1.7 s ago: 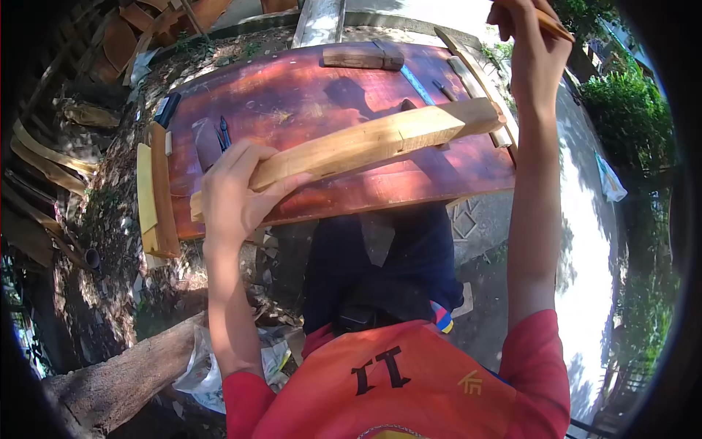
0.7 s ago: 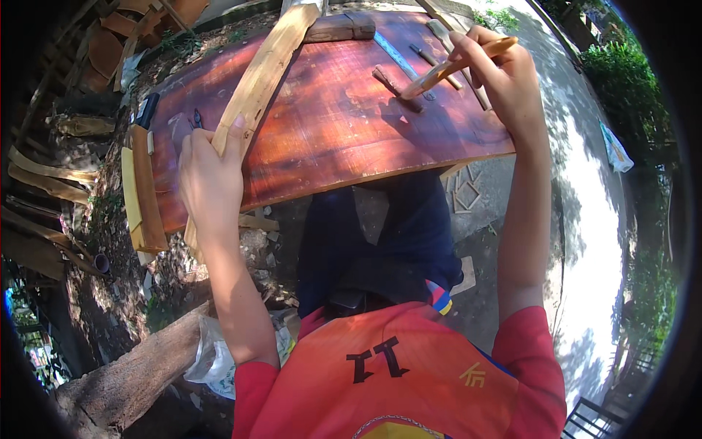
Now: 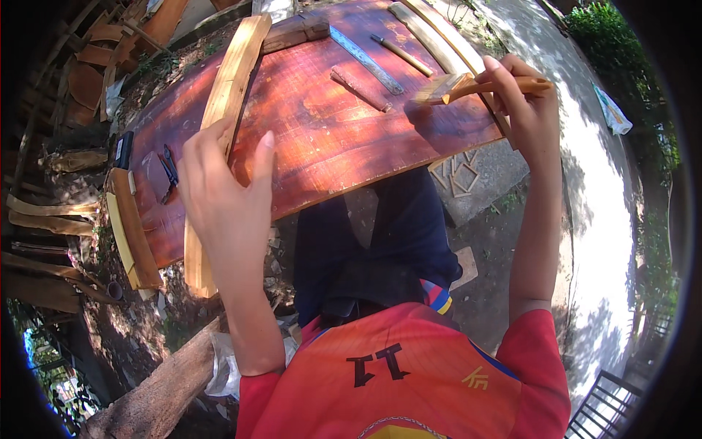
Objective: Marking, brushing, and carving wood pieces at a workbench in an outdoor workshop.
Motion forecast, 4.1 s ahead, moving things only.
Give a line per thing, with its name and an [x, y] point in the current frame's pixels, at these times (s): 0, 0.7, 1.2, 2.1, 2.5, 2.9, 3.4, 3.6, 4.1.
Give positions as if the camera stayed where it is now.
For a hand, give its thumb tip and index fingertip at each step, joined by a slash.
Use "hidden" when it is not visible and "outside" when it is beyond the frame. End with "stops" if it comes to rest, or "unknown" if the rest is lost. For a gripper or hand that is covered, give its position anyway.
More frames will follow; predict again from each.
orange-handled paintbrush: [474, 86] [390, 37] [382, 38] [436, 130] [485, 132] [490, 114] [499, 107] [473, 61] outside
thin reddish sandpaper roll: [360, 90] [360, 90] [334, 123] [321, 134] [389, 101] [403, 108] stops
slim carving chisel: [403, 55] [403, 55] [403, 55] [403, 55] [403, 55] [403, 55] [382, 54] [372, 53] [351, 54]
left hand: [272, 140]/[230, 122] [342, 124]/[289, 74] [349, 131]/[335, 102] [327, 143]/[319, 127] [395, 109]/[387, 91] [426, 92]/[419, 74] [415, 83]/[401, 61] [400, 89]/[384, 64] [401, 89]/[384, 67]
right hand: [488, 68]/[493, 94] [389, 22]/[393, 38] [374, 15]/[390, 38] [449, 97]/[464, 117] [491, 109]/[498, 125] [511, 94]/[513, 121] [512, 81]/[508, 100] [479, 37]/[479, 55] outside

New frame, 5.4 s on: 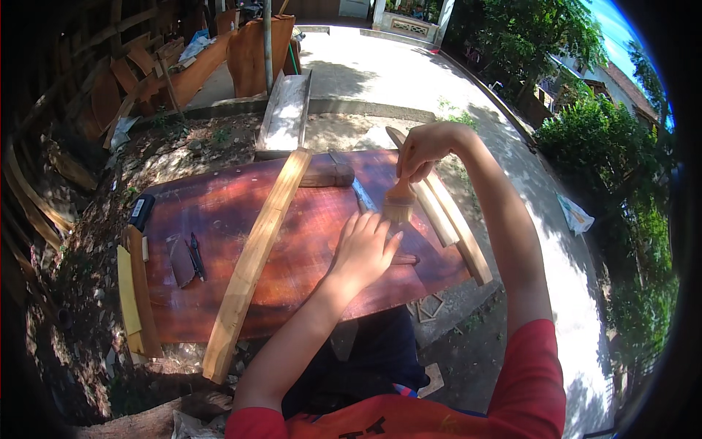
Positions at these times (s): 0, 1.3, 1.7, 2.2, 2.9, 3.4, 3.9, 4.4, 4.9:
orange-handled paintbrush: [403, 187] [425, 199] [419, 197] [458, 239] [443, 205] [361, 133] [383, 134] [417, 220] [398, 242]
left hand: [401, 237]/[389, 220] [400, 234]/[389, 218] [407, 247]/[390, 215] [400, 246]/[385, 219] [397, 236]/[387, 214] [401, 232]/[391, 216] [386, 236]/[376, 214] [398, 286]/[371, 249] [380, 293]/[357, 261]
right hand: [411, 174]/[404, 175] [418, 176]/[426, 184] [421, 176]/[422, 180] [456, 215]/[458, 226] [455, 188]/[451, 194] [362, 123]/[363, 126] [389, 133]/[389, 129] [445, 214]/[435, 213] [416, 240]/[413, 237]

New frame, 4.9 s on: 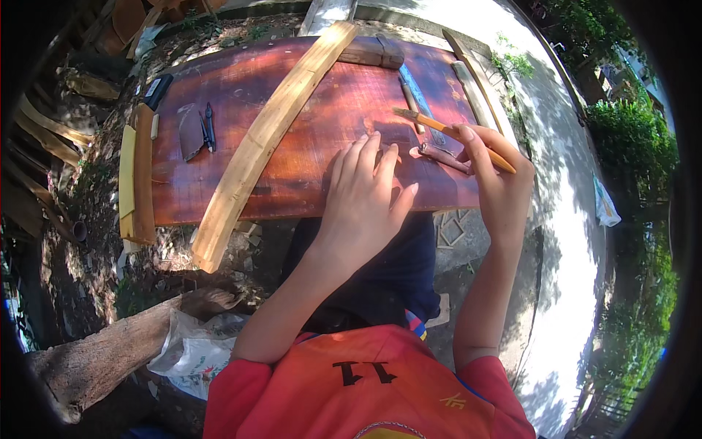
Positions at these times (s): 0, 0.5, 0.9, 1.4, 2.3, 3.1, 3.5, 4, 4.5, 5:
long curved pale wood piece: [264, 134] [268, 125] [265, 135] [265, 141] [288, 155] [315, 176] [312, 181] [298, 127] stops
orange-handled paintbrush: [445, 130] [396, 166] [363, 196] [371, 156] [389, 218] [176, 205] [179, 220] [214, 229] [198, 219] [221, 278]
left hand: [412, 188]/[393, 144] [304, 170]/[276, 135] [262, 154]/[236, 126] [231, 221]/[198, 193] [267, 257]/[232, 239] [305, 266]/[274, 239] [305, 267]/[269, 243] [247, 257]/[226, 239] [172, 261]/[187, 218] [160, 214]/[197, 173]
right hand: [467, 132]/[463, 130] [406, 131]/[405, 149] [385, 186]/[379, 174] [379, 186]/[378, 164] [468, 234]/[449, 193] [170, 209]/[184, 194] [171, 211]/[182, 200] [211, 222]/[224, 209] [203, 221]/[205, 209] [247, 293]/[232, 270]

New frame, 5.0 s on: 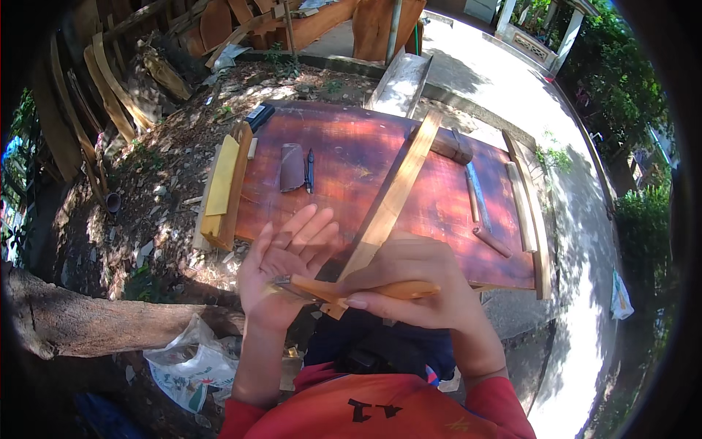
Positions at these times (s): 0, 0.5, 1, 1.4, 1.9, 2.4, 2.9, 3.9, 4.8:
long curved pale wood piece: [391, 203] [391, 203] [391, 203] [391, 203] [391, 203] [391, 203] [391, 203] [391, 203] [393, 183]
orange-handled paintbrush: [338, 292] [437, 287] [526, 267] [495, 333] [488, 297] [482, 298] [479, 306] [470, 301] [499, 220]
left hand: [262, 226]/[309, 206] [382, 244]/[424, 251] [453, 267]/[474, 265] [463, 273]/[474, 271] [454, 266]/[479, 277] [451, 259]/[469, 257] [460, 247]/[471, 241] [455, 237]/[471, 242] [398, 204]/[390, 159]
right hand: [355, 308]/[351, 288] [462, 314]/[475, 300] [527, 303]/[539, 297] [516, 357]/[529, 336] [494, 338]/[509, 319] [495, 338]/[510, 321] [537, 305]/[523, 306] [510, 317]/[512, 311] [498, 260]/[523, 238]

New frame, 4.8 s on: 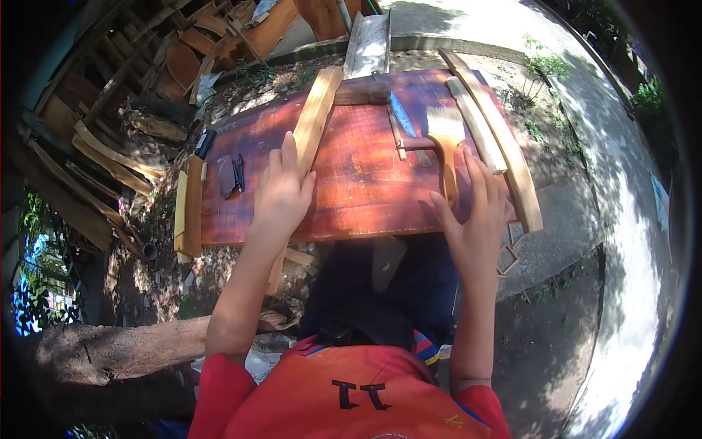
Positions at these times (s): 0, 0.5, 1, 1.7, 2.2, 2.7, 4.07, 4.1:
long curved pale wood piece: [301, 156] [300, 145] [361, 204] [357, 207] [339, 201] [322, 208] [311, 208] [311, 208]
orange-handled paintbrush: [448, 148] [437, 119] stops
dark wooden club mallet: [359, 93] [359, 93] [359, 93] [359, 93] [359, 93] [359, 93] [409, 116] [418, 118]
left hand: [316, 172]/[290, 136] [288, 178]/[278, 142] [318, 233]/[329, 192] [328, 230]/[333, 195] [332, 228]/[331, 193] [319, 203]/[314, 175] [314, 197]/[310, 183] [314, 198]/[310, 182]
right hand: [444, 197]/[468, 160] [440, 206]/[450, 178] [418, 223]/[440, 181] [410, 224]/[413, 185] [371, 221]/[379, 167] [353, 156]/[349, 113] [400, 121]/[401, 123] [412, 122]/[410, 126]

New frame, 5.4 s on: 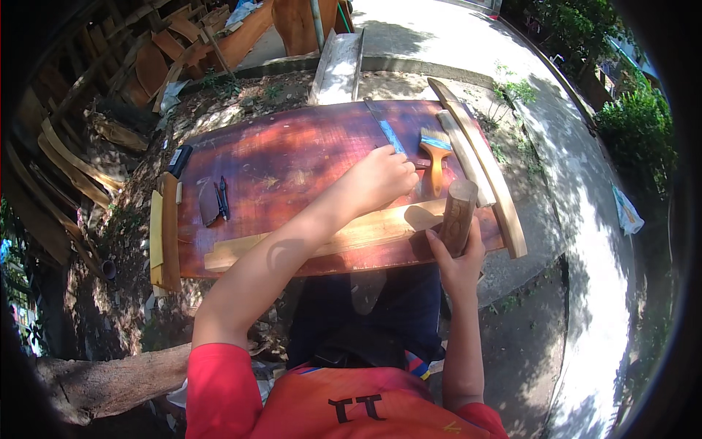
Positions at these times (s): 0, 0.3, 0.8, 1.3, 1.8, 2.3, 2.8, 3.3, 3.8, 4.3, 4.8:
slim carving chisel: hidden hidden [308, 243] [292, 236] [285, 230] [283, 265] [271, 276] [265, 276] [267, 272] stops
dark wooden club mallet: [457, 217] [463, 215] [473, 209] [469, 219] [466, 223] [436, 238] [395, 286] [378, 309] [341, 375] [331, 365] [332, 375]
left hand: [400, 183]/[403, 182] [408, 217]/[419, 194] [375, 252]/[381, 223] [345, 233]/[341, 214] [341, 224]/[335, 213] [324, 268]/[310, 279] [309, 284]/[296, 289] [300, 281]/[289, 287] [303, 268]/[292, 277] [302, 270]/[290, 278] [298, 264]/[289, 274]
right hand: [432, 233]/[453, 213] [437, 234]/[455, 213] [450, 230]/[468, 207] [447, 235]/[467, 214] [442, 243]/[465, 220] [414, 259]/[433, 233] [374, 305]/[392, 272] [357, 327]/[374, 293] [325, 364]/[321, 333] [315, 362]/[310, 335] [311, 357]/[311, 329]

